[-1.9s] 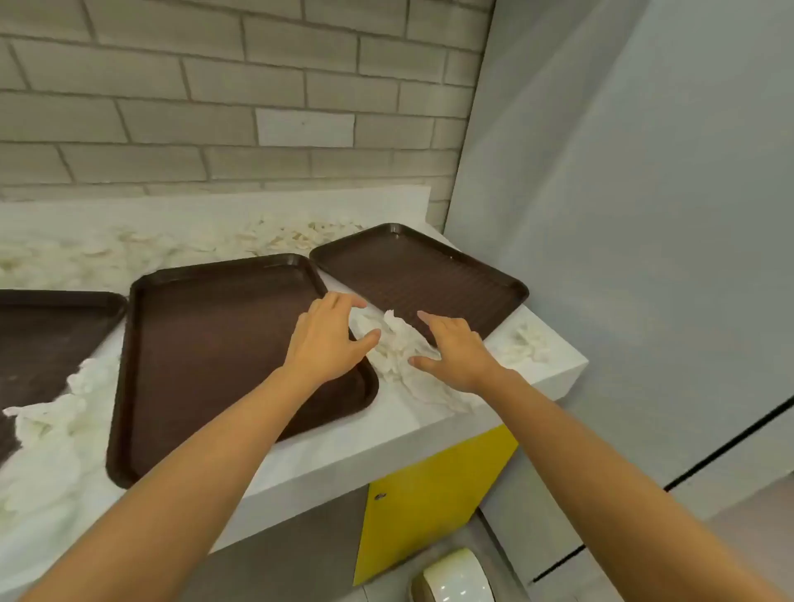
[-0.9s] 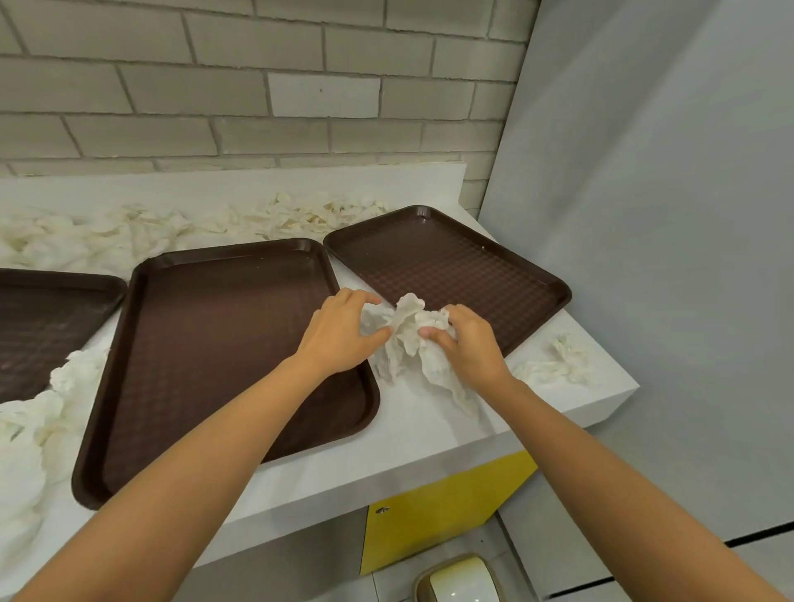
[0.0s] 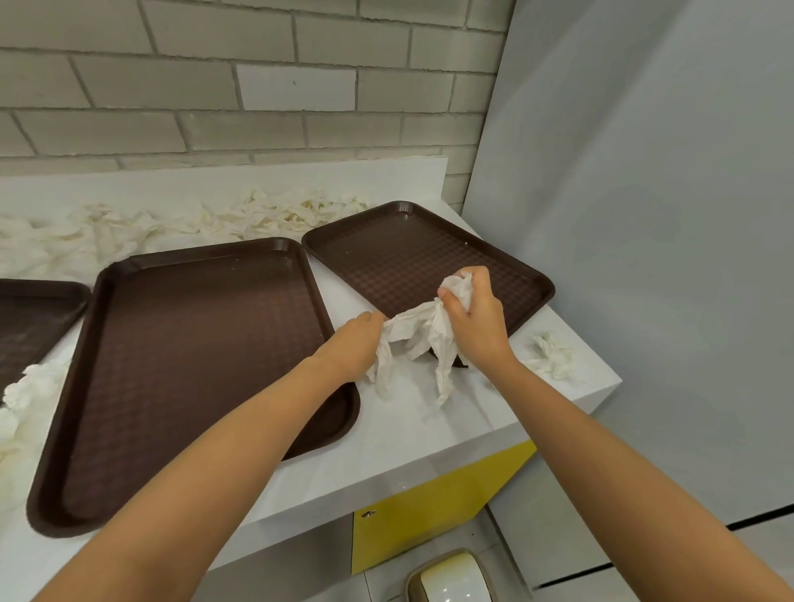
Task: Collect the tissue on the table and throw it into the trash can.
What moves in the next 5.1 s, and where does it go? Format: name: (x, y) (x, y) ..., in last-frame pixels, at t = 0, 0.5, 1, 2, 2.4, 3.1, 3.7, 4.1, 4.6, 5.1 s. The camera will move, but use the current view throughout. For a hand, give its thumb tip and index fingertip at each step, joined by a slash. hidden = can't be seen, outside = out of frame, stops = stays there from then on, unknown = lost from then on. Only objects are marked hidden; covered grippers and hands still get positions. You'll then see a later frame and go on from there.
large crumpled white tissue: (443, 329) (440, 342) (455, 374) (465, 587) outside outside outside hidden hidden hidden
twisted white tissue strip: (385, 348) (372, 313) (342, 314) (350, 522) (432, 562) outside outside hidden hidden hidden
white trash can swing lid: (454, 581) (454, 581) (454, 581) (454, 581) (454, 581) (454, 581) (456, 563) (451, 575) (453, 579) outside
left hand: (370, 349)/(379, 330) (382, 303)/(382, 314) (351, 306)/(363, 320) (367, 524)/(364, 559) (448, 571)/outside outside outside outside outside outside
right hand: (444, 284)/(455, 273) (434, 288)/(440, 304) (443, 311)/(453, 346) (454, 484)/(483, 553) (517, 560)/(554, 595) outside outside outside outside outside

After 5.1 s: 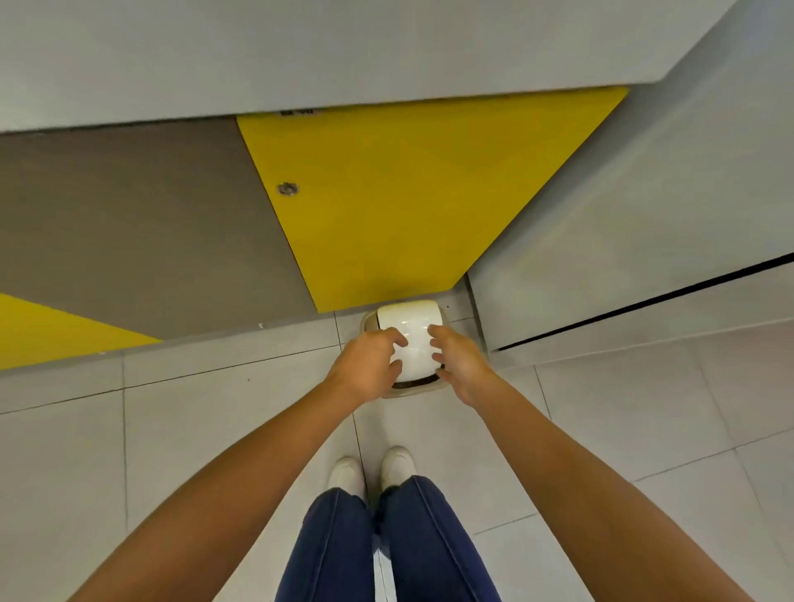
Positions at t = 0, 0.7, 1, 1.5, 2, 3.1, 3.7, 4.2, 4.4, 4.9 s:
left hand: (398, 358)/(404, 338) (419, 162)/(424, 128) outside outside outside unknown
right hand: (430, 328)/(427, 330) (546, 81)/(523, 99) outside outside outside outside outside outside outside unknown

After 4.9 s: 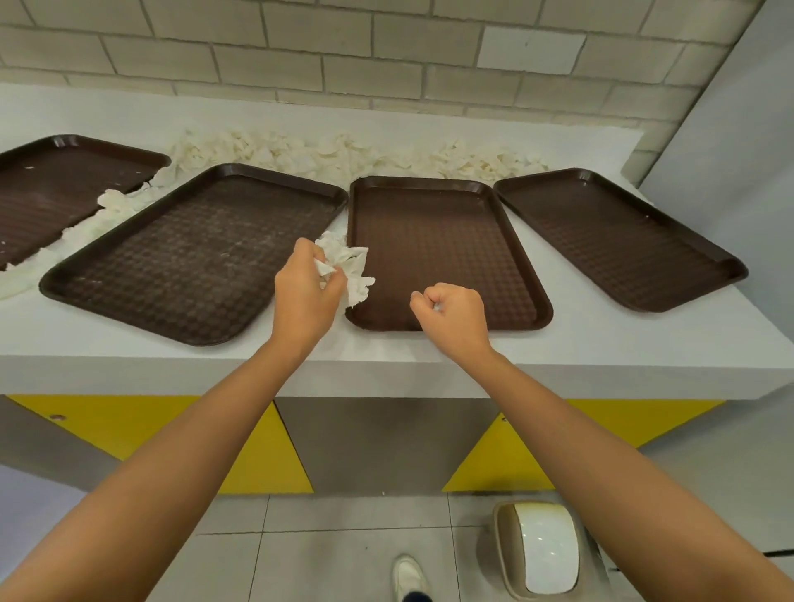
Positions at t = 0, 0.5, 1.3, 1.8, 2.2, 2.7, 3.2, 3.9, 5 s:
small white tissue scrap: hidden hidden hidden hidden (608, 563) (563, 577) (560, 576) hidden hidden
crumpled white tissue: (346, 267) (442, 322) (636, 486) (596, 520) (560, 550) (549, 560) (551, 564) hidden hidden
white trash can swing lid: (547, 546) (547, 546) (547, 546) (547, 546) (547, 546) (547, 546) (542, 523) (552, 550) (552, 550)
left hand: (335, 265)/(322, 264) (445, 312)/(432, 307) (656, 464)/(665, 470) (605, 490)/(603, 496) (565, 525)/(560, 523) (543, 561)/(545, 545) outside/(547, 574) (556, 570)/(556, 548) (571, 468)/(542, 438)
right hand: (418, 293)/(441, 320) (501, 333)/(526, 370) (712, 460)/(728, 500) (649, 502)/(679, 540) (608, 575)/(605, 559) (558, 584)/(557, 570) (555, 595)/(553, 567) (572, 575)/(569, 553) (586, 446)/(576, 428)

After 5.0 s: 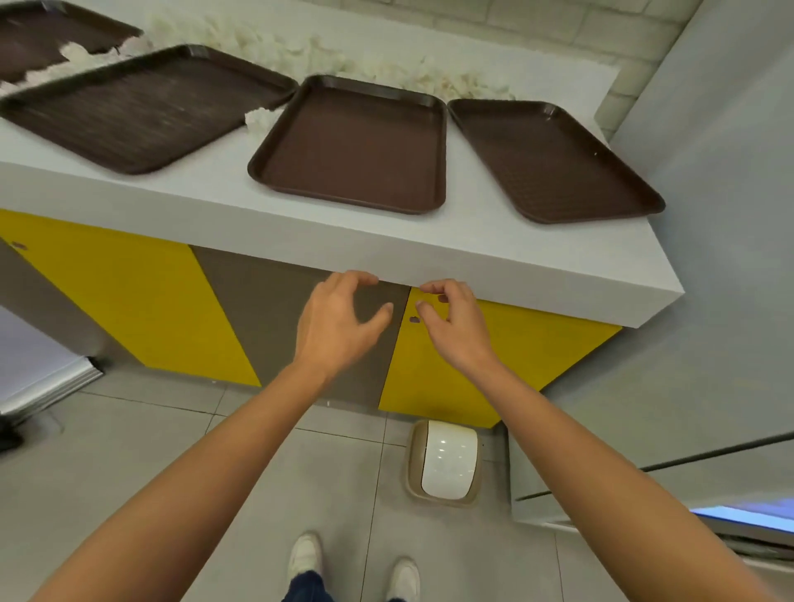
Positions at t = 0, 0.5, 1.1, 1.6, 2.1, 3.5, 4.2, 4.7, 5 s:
small white tissue wad: (262, 120) (262, 120) (262, 120) (275, 130) (268, 79) (272, 68) (268, 46) (272, 20) (281, 37)
long white tissue: hidden hidden hidden hidden hidden (307, 54) (307, 34) (319, 58) (327, 76)
left hand: (388, 301)/(375, 278) (274, 196)/(265, 173) (258, 128)/(251, 99) (267, 127)/(274, 106) (259, 74)/(261, 79) (277, 18)/(266, 40) (275, 1)/(254, 16) (282, 5)/(259, 14) (291, 15)/(273, 36)
right hand: (418, 298)/(419, 287) (322, 207)/(325, 196) (311, 115)/(314, 110) (308, 102)/(309, 100) (306, 89)/(305, 87) (313, 61)/(314, 51) (322, 7)/(322, 2) outside/(331, 3) (336, 0)/(336, 28)

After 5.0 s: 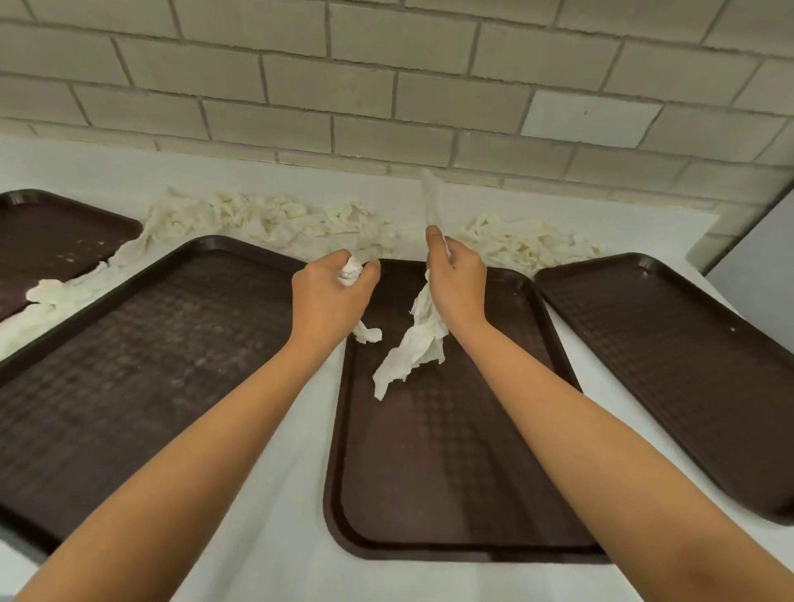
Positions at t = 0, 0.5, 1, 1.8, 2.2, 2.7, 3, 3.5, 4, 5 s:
small white tissue wad: (355, 285) (384, 338) (405, 464) outside outside outside outside outside outside hidden
long white tissue: (422, 325) (460, 385) (501, 536) outside outside outside outside outside outside hidden
left hand: (371, 257)/(346, 291) (403, 308)/(374, 346) (433, 419)/(398, 481) outside outside outside outside outside outside outside
right hand: (428, 226)/(434, 265) (459, 306)/(465, 329) (524, 465)/(537, 456) outside outside outside outside outside outside outside

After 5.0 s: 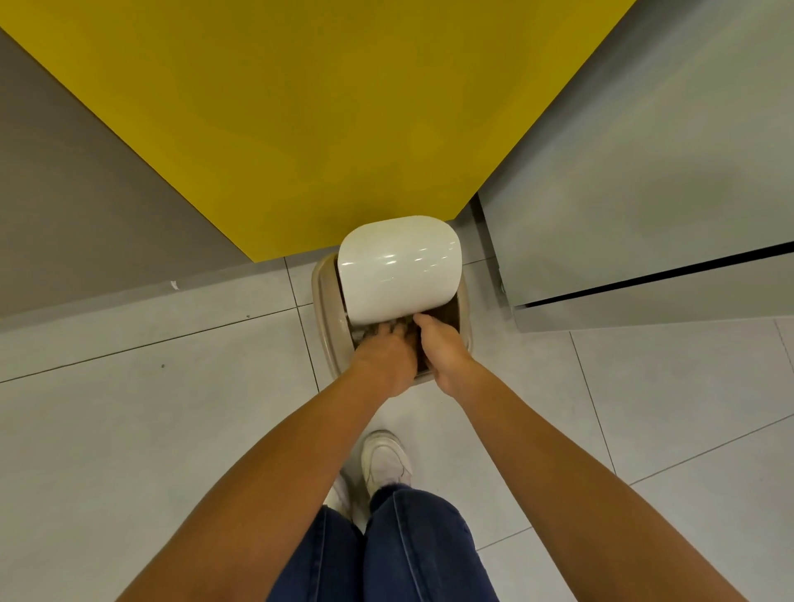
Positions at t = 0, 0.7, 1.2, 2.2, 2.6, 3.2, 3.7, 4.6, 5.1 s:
white trash can swing lid: (399, 268) (399, 324) (399, 324) (399, 324) hidden hidden hidden hidden hidden
left hand: (404, 355)/(414, 321) (360, 336)/(380, 311) unknown

